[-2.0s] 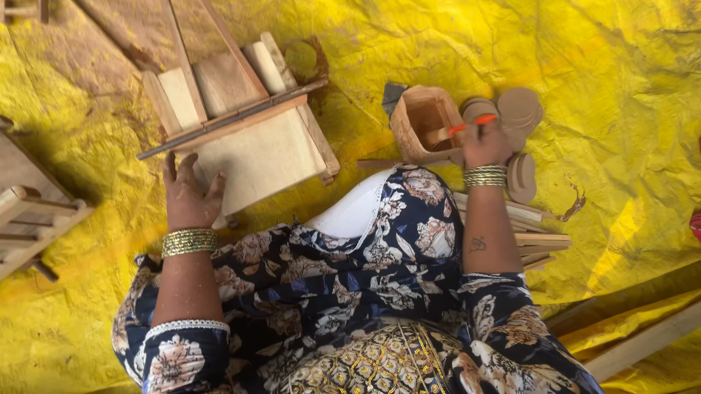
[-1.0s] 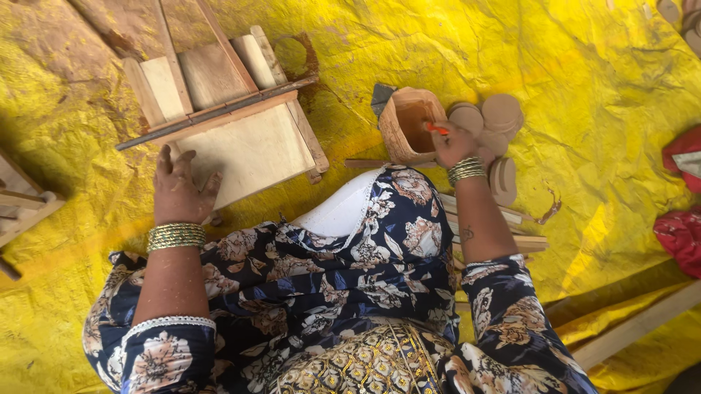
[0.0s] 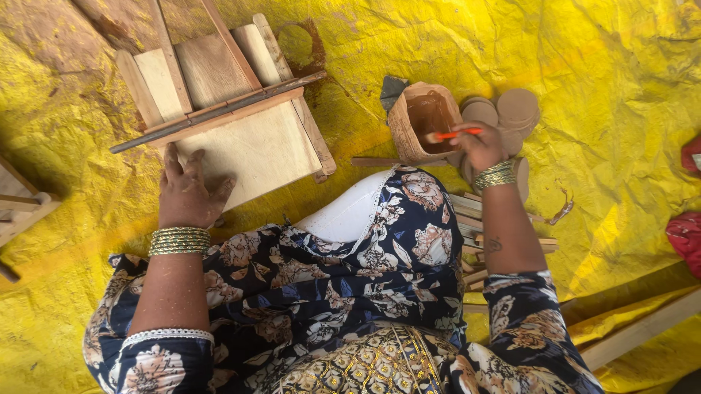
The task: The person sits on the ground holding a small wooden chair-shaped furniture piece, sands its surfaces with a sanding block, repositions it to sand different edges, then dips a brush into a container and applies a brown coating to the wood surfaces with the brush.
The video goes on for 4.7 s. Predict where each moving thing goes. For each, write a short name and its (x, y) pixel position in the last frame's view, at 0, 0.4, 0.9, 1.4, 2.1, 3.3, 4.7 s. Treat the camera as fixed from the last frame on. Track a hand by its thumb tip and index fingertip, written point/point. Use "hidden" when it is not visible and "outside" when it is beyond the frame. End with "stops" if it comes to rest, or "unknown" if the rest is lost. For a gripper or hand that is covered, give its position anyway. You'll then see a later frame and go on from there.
orange-handled paintbrush: (449, 136) (478, 126) (490, 127) (500, 123) (517, 125) (282, 61) (270, 74)
left hand: (233, 183)/(198, 149) (239, 182)/(201, 145) (244, 180)/(206, 142) (253, 176)/(219, 140) (178, 118)/(152, 108) (233, 140)/(194, 124) (232, 140)/(195, 125)
right hand: (461, 133)/(454, 128) (502, 115)/(495, 116) (506, 115)/(506, 119) (514, 109)/(521, 114) (543, 118)/(533, 119) (297, 37)/(289, 42) (285, 74)/(278, 70)

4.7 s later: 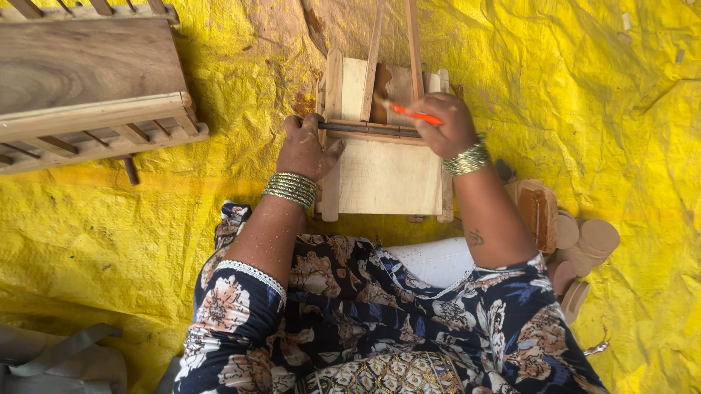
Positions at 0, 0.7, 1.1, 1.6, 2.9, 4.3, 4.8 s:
orange-handled paintbrush: (405, 112) (434, 101) (444, 92) (436, 111) (448, 128) (439, 106) (429, 88)
right hand: (419, 118)/(414, 111) (453, 101)/(446, 104) (455, 98)/(454, 98) (450, 111)/(445, 113) (463, 127)/(459, 129) (447, 86)/(445, 97) (427, 90)/(431, 91)

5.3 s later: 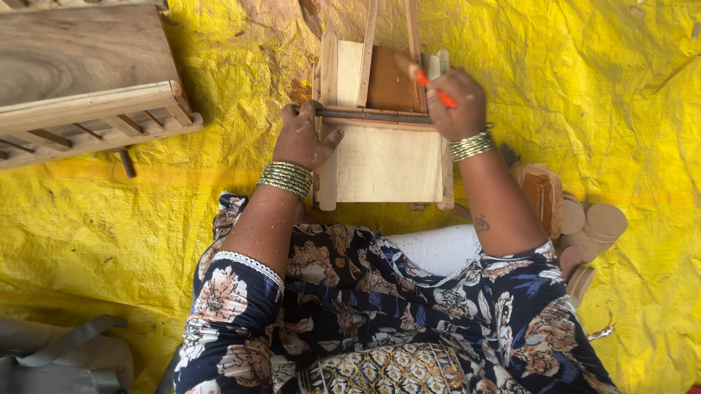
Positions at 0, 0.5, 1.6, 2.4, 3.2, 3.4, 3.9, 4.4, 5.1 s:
orange-handled paintbrush: (425, 81) (421, 86) (478, 114) (452, 116) (434, 72) (441, 53) (434, 48) (440, 81) (471, 108)
right hand: (436, 90)/(437, 95) (434, 93)/(434, 90) (496, 108)/(492, 113) (463, 107)/(463, 114) (429, 68)/(435, 71) (437, 49)/(441, 55) (425, 47)/(432, 60) (442, 64)/(443, 73) (483, 95)/(477, 103)

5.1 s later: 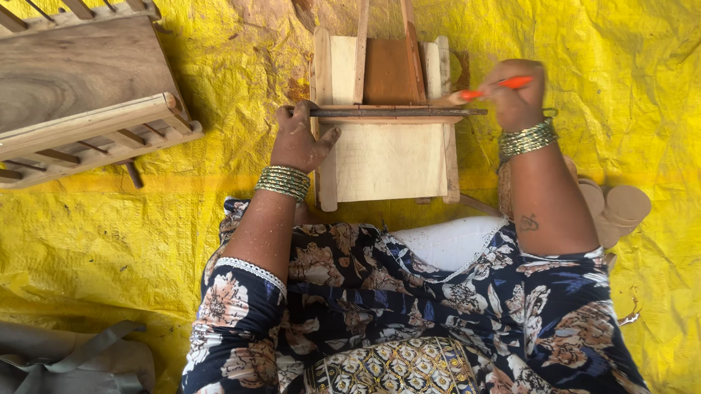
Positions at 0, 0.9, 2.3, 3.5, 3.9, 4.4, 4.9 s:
orange-handled paintbrush: (478, 93) (446, 88) (440, 78) (448, 79) (441, 68) (449, 65) (429, 80)
left hand: (335, 133)/(312, 108) (303, 134)/(282, 105) (296, 133)/(275, 103) (301, 133)/(279, 104) stops
right hand: (489, 78)/(484, 87) (469, 79)/(460, 80) (452, 70)/(445, 73) (467, 66)/(458, 73) (446, 64)/(442, 67) (446, 67)/(446, 63) (429, 85)/(430, 73)

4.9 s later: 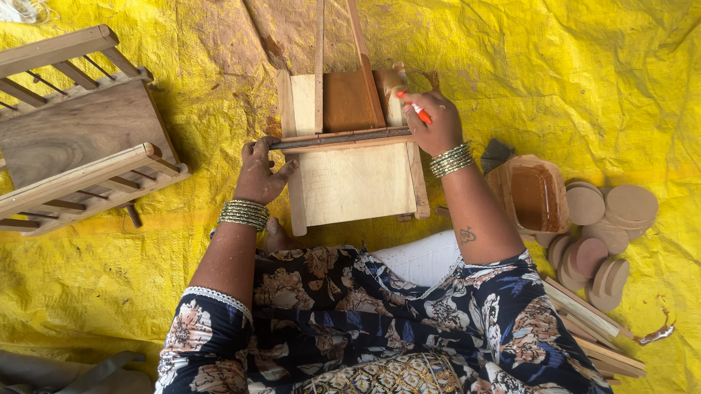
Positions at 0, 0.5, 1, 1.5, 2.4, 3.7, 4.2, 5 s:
orange-handled paintbrush: (407, 102) (415, 100) (419, 101) (413, 115) (440, 118) (433, 113) (444, 110) (449, 108)
right hand: (408, 107)/(407, 96) (415, 105)/(414, 96) (418, 106)/(416, 100) (417, 115)/(415, 112) (443, 107)/(440, 112) (448, 98)/(444, 106) (465, 95)/(456, 103) (468, 93)/(461, 98)

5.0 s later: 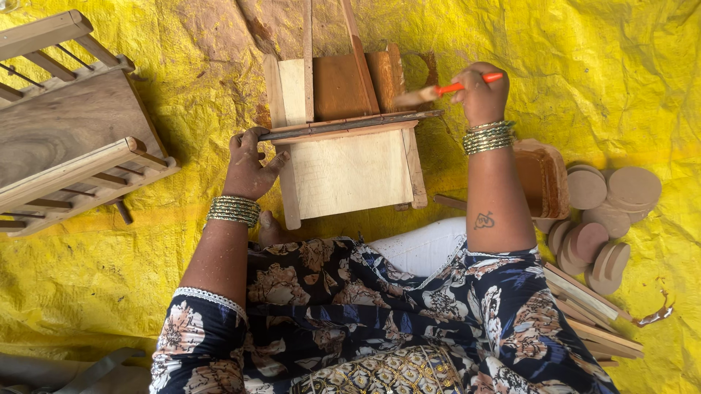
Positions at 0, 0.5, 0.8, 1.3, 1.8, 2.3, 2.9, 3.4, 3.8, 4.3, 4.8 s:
orange-handled paintbrush: (447, 90) (439, 93) (452, 90) (423, 80) (422, 85) (424, 91) (433, 94) (432, 92) (427, 96) (454, 88) (431, 87)
right hand: (467, 73)/(459, 80) (445, 80)/(440, 89) (472, 74)/(461, 84) (433, 79)/(430, 80) (436, 81)/(433, 84) (444, 71)/(441, 82) (452, 72)/(448, 82) (445, 70)/(441, 83) (440, 70)/(438, 88) (460, 65)/(462, 89) (444, 64)/(437, 76)

